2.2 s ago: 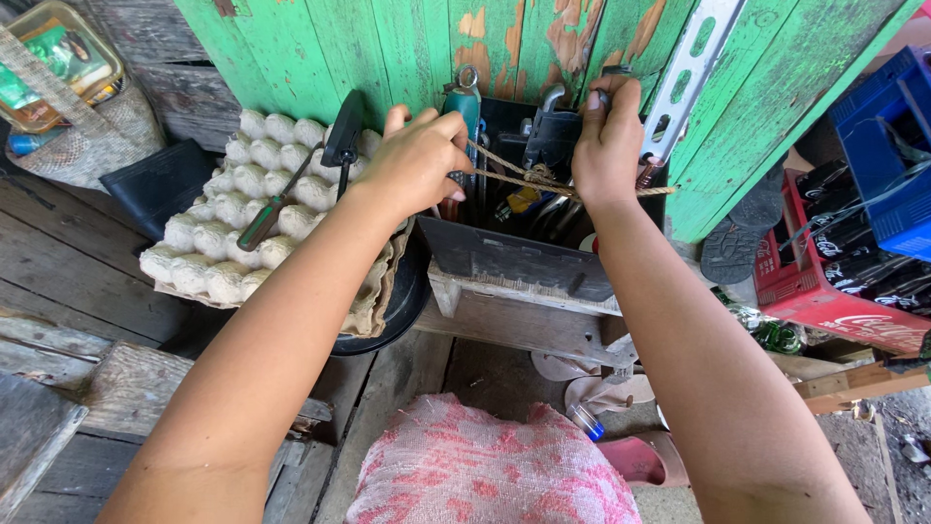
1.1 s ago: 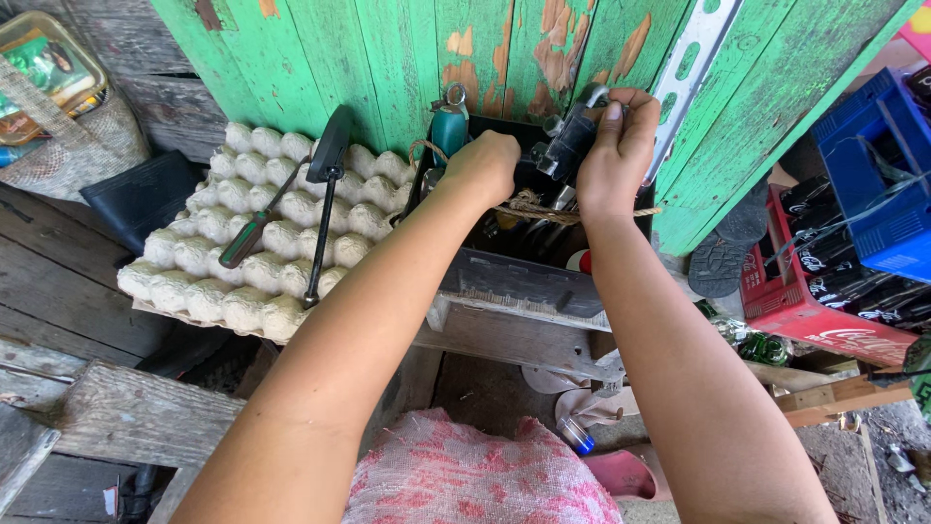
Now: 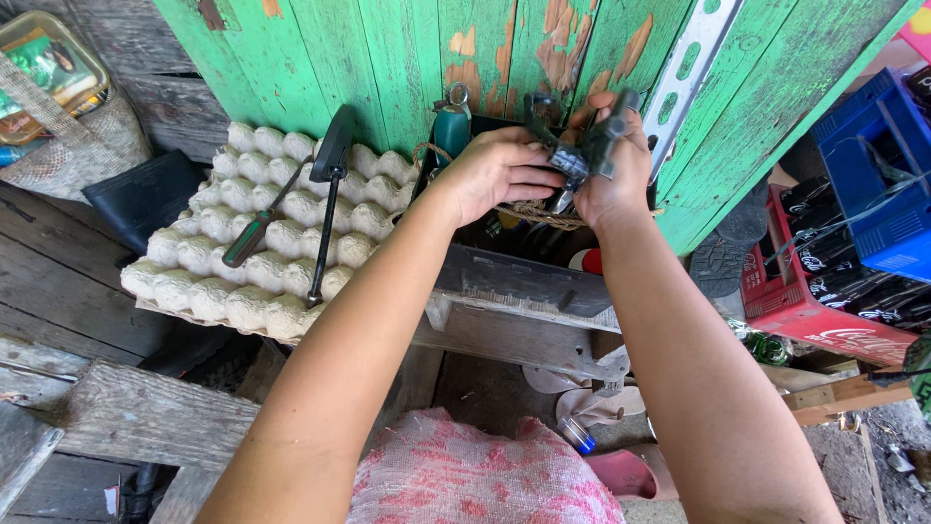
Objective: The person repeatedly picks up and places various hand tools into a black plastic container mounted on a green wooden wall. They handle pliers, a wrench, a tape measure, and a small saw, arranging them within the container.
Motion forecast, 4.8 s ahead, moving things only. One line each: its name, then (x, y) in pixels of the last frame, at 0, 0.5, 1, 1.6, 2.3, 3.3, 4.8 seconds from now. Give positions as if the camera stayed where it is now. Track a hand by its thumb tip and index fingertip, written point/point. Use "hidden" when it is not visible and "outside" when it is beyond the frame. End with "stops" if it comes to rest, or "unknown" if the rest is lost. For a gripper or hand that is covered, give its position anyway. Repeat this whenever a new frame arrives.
black metal clamp: (585, 148) (547, 131) (535, 126) (538, 151) (540, 181) (549, 119) (533, 151)
left hand: (540, 142)/(553, 144) (517, 122)/(505, 122) (507, 123)/(494, 119) (532, 134)/(512, 124) (483, 107)/(456, 90) (507, 116)/(470, 82) (501, 174)/(512, 106)
right hand: (606, 108)/(600, 104) (605, 102)/(564, 111) (546, 133)/(551, 100) (556, 132)/(549, 140) (548, 152)/(539, 154) (569, 114)/(575, 109) (534, 162)/(548, 133)

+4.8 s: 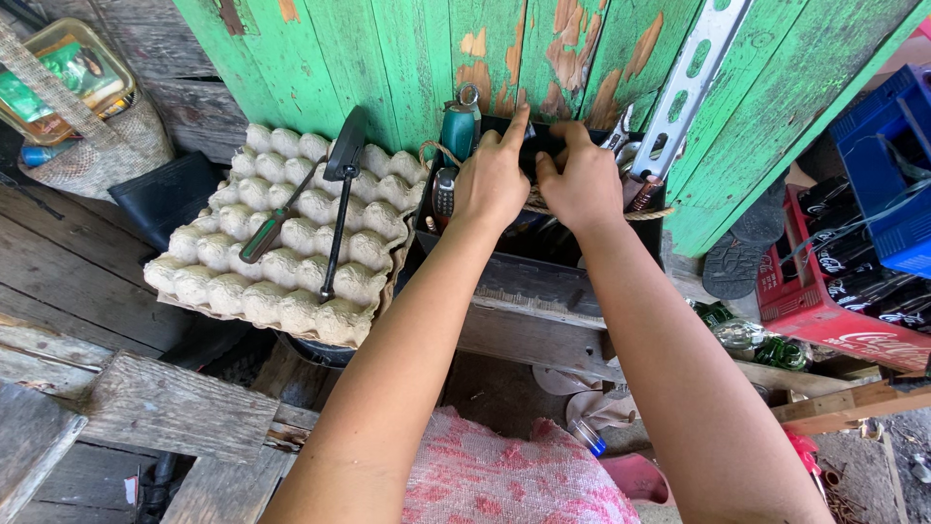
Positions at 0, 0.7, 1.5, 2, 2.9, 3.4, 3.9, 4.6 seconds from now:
black metal clamp: (543, 148) (530, 179) (505, 188) hidden hidden hidden hidden hidden
left hand: (511, 172)/(522, 104) (504, 193)/(521, 162) (471, 169)/(476, 158) (498, 197)/(490, 173) (498, 172)/(490, 132) (498, 174)/(489, 139) (480, 180)/(493, 139) (485, 184)/(490, 139)
right hand: (544, 160)/(557, 131) (521, 183)/(521, 170) (508, 194)/(493, 174) (513, 183)/(510, 158) (538, 224)/(504, 202) (526, 221)/(507, 201) (514, 212)/(506, 203) (516, 217)/(513, 209)

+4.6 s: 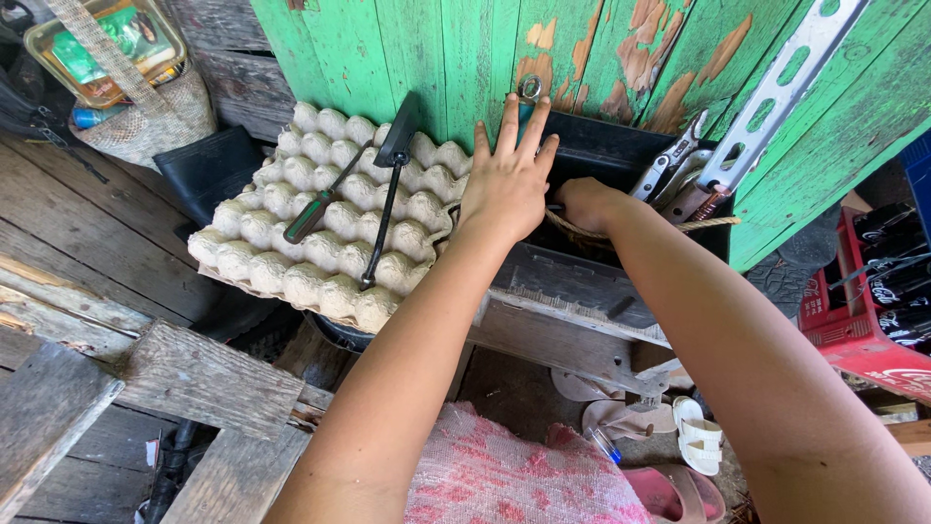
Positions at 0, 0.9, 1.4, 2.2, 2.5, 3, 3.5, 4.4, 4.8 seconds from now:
blue and yellow padlock: hidden (564, 179) (568, 171) (577, 166) (581, 161) (588, 148) (583, 142) (586, 148) (582, 150)
left hand: (542, 181)/(552, 135) (544, 178)/(550, 133) (551, 181)/(535, 181) (558, 195)/(553, 198) (568, 208)/(563, 203) (557, 172)/(561, 160) (579, 155)/(562, 125) stops
right hand: (560, 217)/(557, 208) (570, 177)/(579, 168) (581, 163)/(589, 151) (577, 159)/(577, 145) (577, 163)/(575, 153) (610, 125)/(617, 113) (601, 109)/(602, 106) (594, 126)/(595, 109) (595, 126)/(602, 104)

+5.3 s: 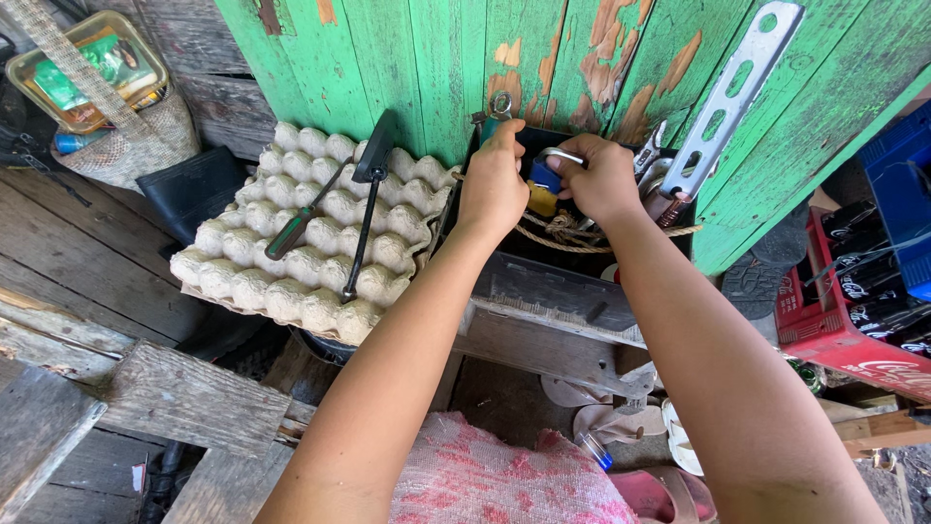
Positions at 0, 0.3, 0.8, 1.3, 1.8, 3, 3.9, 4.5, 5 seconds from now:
blue and yellow padlock: (547, 182) (540, 195) (538, 177) (541, 188) (542, 188) hidden hidden (562, 169) hidden
left hand: (513, 171)/(516, 124) (517, 162)/(516, 124) (518, 162)/(516, 124) (517, 163)/(514, 124) (517, 162)/(513, 123) (532, 203)/(536, 200) (550, 208)/(549, 181) (548, 175)/(552, 148) (541, 183)/(549, 157)
right hand: (552, 161)/(556, 154) (542, 183)/(539, 171) (549, 169)/(544, 157) (557, 169)/(563, 153) (551, 189)/(561, 170) (573, 184)/(565, 173) (555, 196)/(559, 187) (572, 167)/(560, 151) (560, 168)/(557, 152)

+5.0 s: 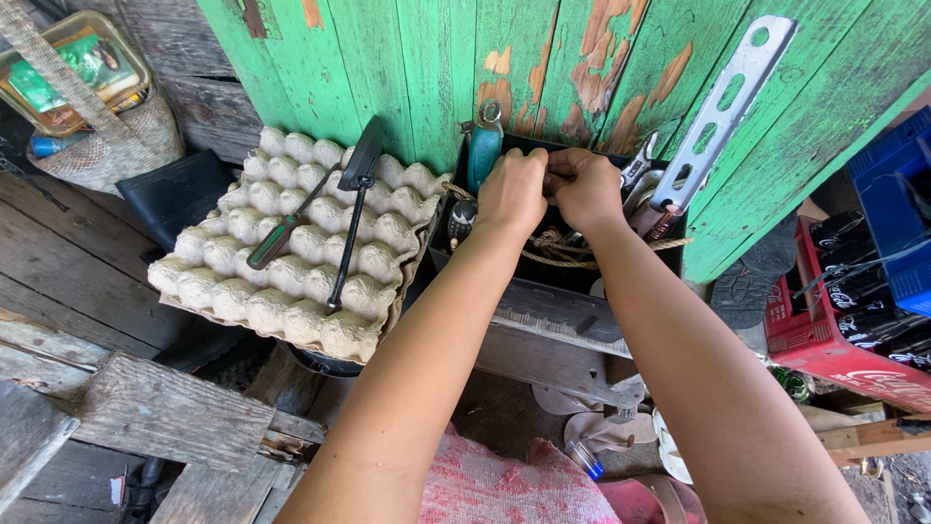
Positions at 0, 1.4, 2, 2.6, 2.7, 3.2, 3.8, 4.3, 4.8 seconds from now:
black three-way socket wrench: hidden hidden hidden hidden hidden hidden (550, 178) (567, 161) (565, 177)
left hand: (531, 193)/(538, 167) (537, 176)/(548, 164) (540, 186)/(551, 177) (532, 227)/(542, 208) (536, 226)/(542, 199) (539, 198)/(549, 173) (554, 187)/(565, 149) (551, 169)/(553, 150) (542, 185)/(554, 162)
right hand: (550, 178)/(547, 161) (580, 176)/(570, 161) (566, 245)/(540, 236) (561, 237)/(541, 219) (551, 233)/(540, 211) (550, 223)/(546, 210) (553, 188)/(561, 160) (571, 176)/(591, 125) (568, 188)/(572, 160)

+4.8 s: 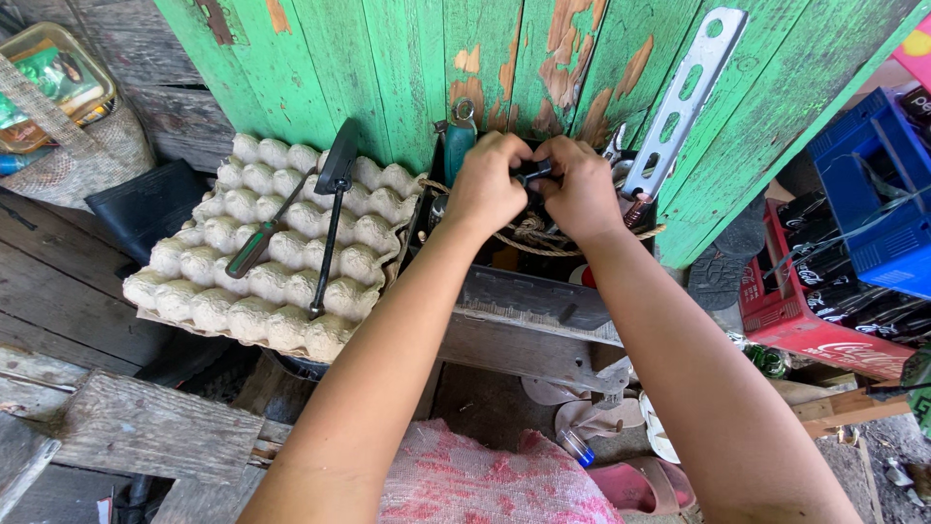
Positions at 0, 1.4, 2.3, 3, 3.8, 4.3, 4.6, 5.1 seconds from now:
black three-way socket wrench: (534, 172) (508, 193) (529, 171) (520, 181) (521, 192) hidden hidden hidden
knotted rope handle: (531, 229) (531, 229) (531, 229) (531, 229) (527, 234) (539, 181) stops
left hand: (513, 181)/(524, 158) (467, 172)/(475, 136) (478, 181)/(492, 152) (483, 181)/(494, 153) (486, 199)/(502, 193) (491, 229)/(502, 207) (493, 201)/(500, 195) (490, 203)/(498, 201)
right hand: (540, 183)/(541, 154) (523, 192)/(505, 182) (550, 174)/(549, 159) (553, 175)/(553, 173) (542, 260)/(541, 214) (560, 193)/(558, 177) (528, 261)/(508, 246) (535, 274)/(529, 278)

